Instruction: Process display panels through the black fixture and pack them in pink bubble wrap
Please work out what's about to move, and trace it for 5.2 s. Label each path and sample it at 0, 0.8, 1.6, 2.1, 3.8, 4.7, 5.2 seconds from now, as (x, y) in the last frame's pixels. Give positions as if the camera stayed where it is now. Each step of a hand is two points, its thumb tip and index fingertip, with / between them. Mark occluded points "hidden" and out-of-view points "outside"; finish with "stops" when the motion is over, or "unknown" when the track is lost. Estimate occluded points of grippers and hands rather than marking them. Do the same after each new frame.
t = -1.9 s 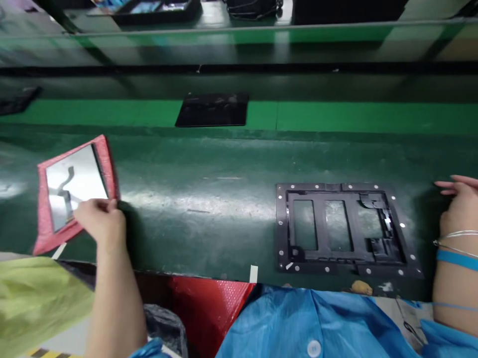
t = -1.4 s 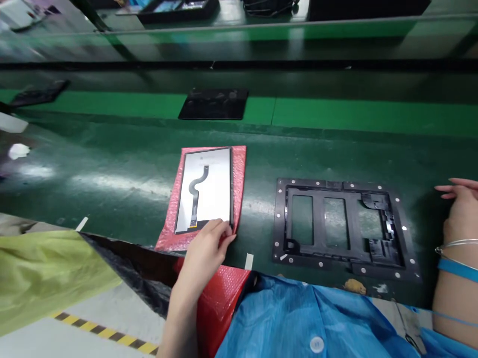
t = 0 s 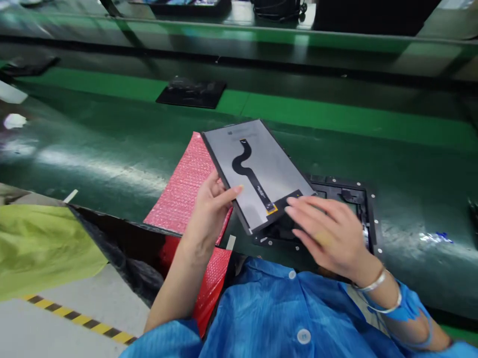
display panel with flex cable: (258, 172) (352, 212) (351, 216) (354, 216) (314, 212) (309, 206) (316, 206)
left hand: (245, 186)/(240, 168) (267, 210)/(267, 183) (278, 217)/(274, 188) (279, 216)/(277, 190) (318, 239)/(328, 216) (332, 193)/(329, 177) (324, 178)/(323, 170)
right hand: (305, 224)/(287, 211) (379, 206)/(384, 204) (368, 208)/(376, 207) (367, 207)/(376, 205) unknown

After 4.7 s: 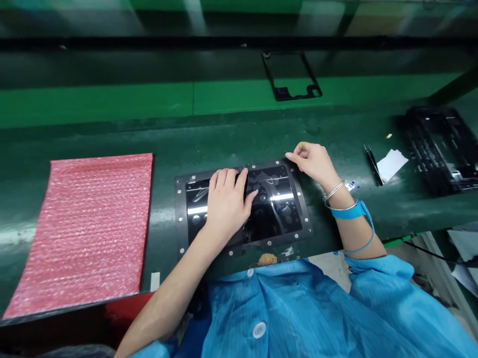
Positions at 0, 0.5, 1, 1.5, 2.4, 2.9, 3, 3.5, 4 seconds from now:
display panel with flex cable: (243, 206) (243, 206) (231, 198) (220, 164) (154, 71) (186, 49) stops
thin black plastic frame: (291, 76) (291, 76) (291, 76) (291, 76) (291, 76) (291, 76) (291, 76) (245, 49) (248, 109)
left hand: (253, 188)/(248, 171) (228, 181)/(223, 173) (154, 171)/(161, 189) (148, 167)/(166, 169) (75, 117)/(59, 103) unknown
right hand: (286, 156)/(296, 162) (278, 159)/(299, 173) (275, 165)/(284, 173) (272, 169)/(277, 174) (283, 159)/(275, 156) (282, 160)/(271, 159) (281, 161)/(270, 160) (281, 159)/(270, 161) (290, 145)/(273, 146)

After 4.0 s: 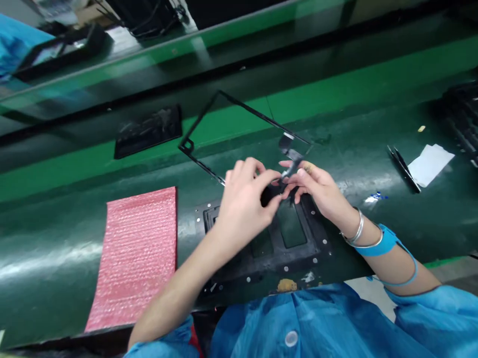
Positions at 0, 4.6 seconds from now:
thin black plastic frame: (245, 144) (265, 235)
left hand: (275, 192)/(281, 180) (126, 254)/(119, 262)
right hand: (293, 170)/(278, 168) (297, 185)/(301, 186)

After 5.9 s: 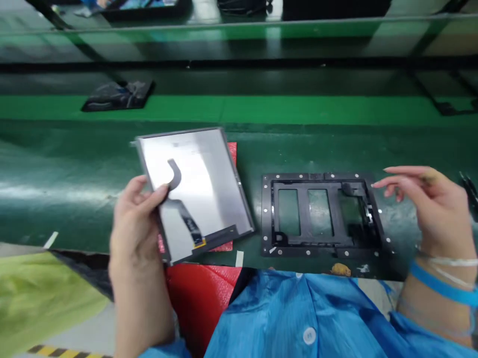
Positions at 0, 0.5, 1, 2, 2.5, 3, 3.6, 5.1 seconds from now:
display panel with flex cable: (196, 192) (246, 219) (294, 217) (331, 216) (328, 215) (311, 217) (316, 209) (367, 175)
left hand: (176, 188)/(154, 181) (249, 190)/(238, 168) (260, 217)/(255, 190) (288, 231)/(276, 196) (284, 228)/(285, 206) (283, 228)/(283, 206) (372, 262)/(375, 236) (266, 160)/(262, 173)
right hand: (386, 184)/(380, 176) (289, 239)/(258, 234) unknown

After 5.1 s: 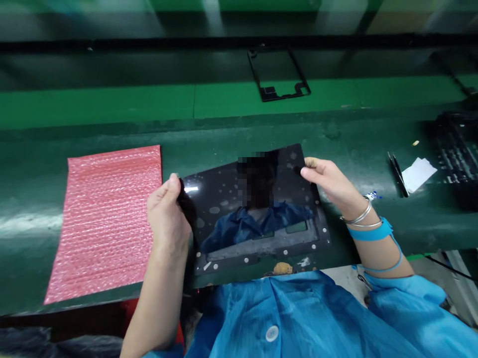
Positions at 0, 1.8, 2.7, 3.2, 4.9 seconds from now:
display panel with flex cable: (248, 199) outside stops
thin black plastic frame: (279, 75) (279, 75) (250, 67) (269, 139) (262, 222)
left hand: (181, 173)/(183, 188) (95, 72)/(47, 34) (239, 127)/(241, 93) (230, 200)/(221, 154) outside
right hand: (298, 173)/(306, 179) (302, 159)/(293, 160) (300, 162)/(291, 155) (325, 149)/(304, 164) unknown

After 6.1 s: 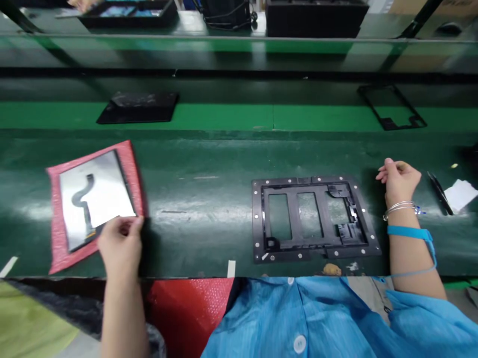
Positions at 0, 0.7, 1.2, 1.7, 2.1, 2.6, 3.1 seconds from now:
display panel with flex cable: (96, 199) (178, 210) (168, 194) (353, 172) (339, 211) (323, 217) (326, 216)
pink bubble wrap bag: (96, 205) (178, 211) stops
left hand: (143, 220)/(138, 224) (162, 206)/(148, 210) (158, 207)/(133, 190) (261, 204)/(253, 173) (267, 228)/(256, 201) (276, 234)/(263, 202) (273, 231)/(275, 212)
right hand: (383, 163)/(384, 169) (372, 166)/(370, 175) (378, 165)/(373, 164) (385, 181)/(358, 184) (370, 202)/(370, 195) (354, 203)/(356, 197) (351, 201)/(356, 194)

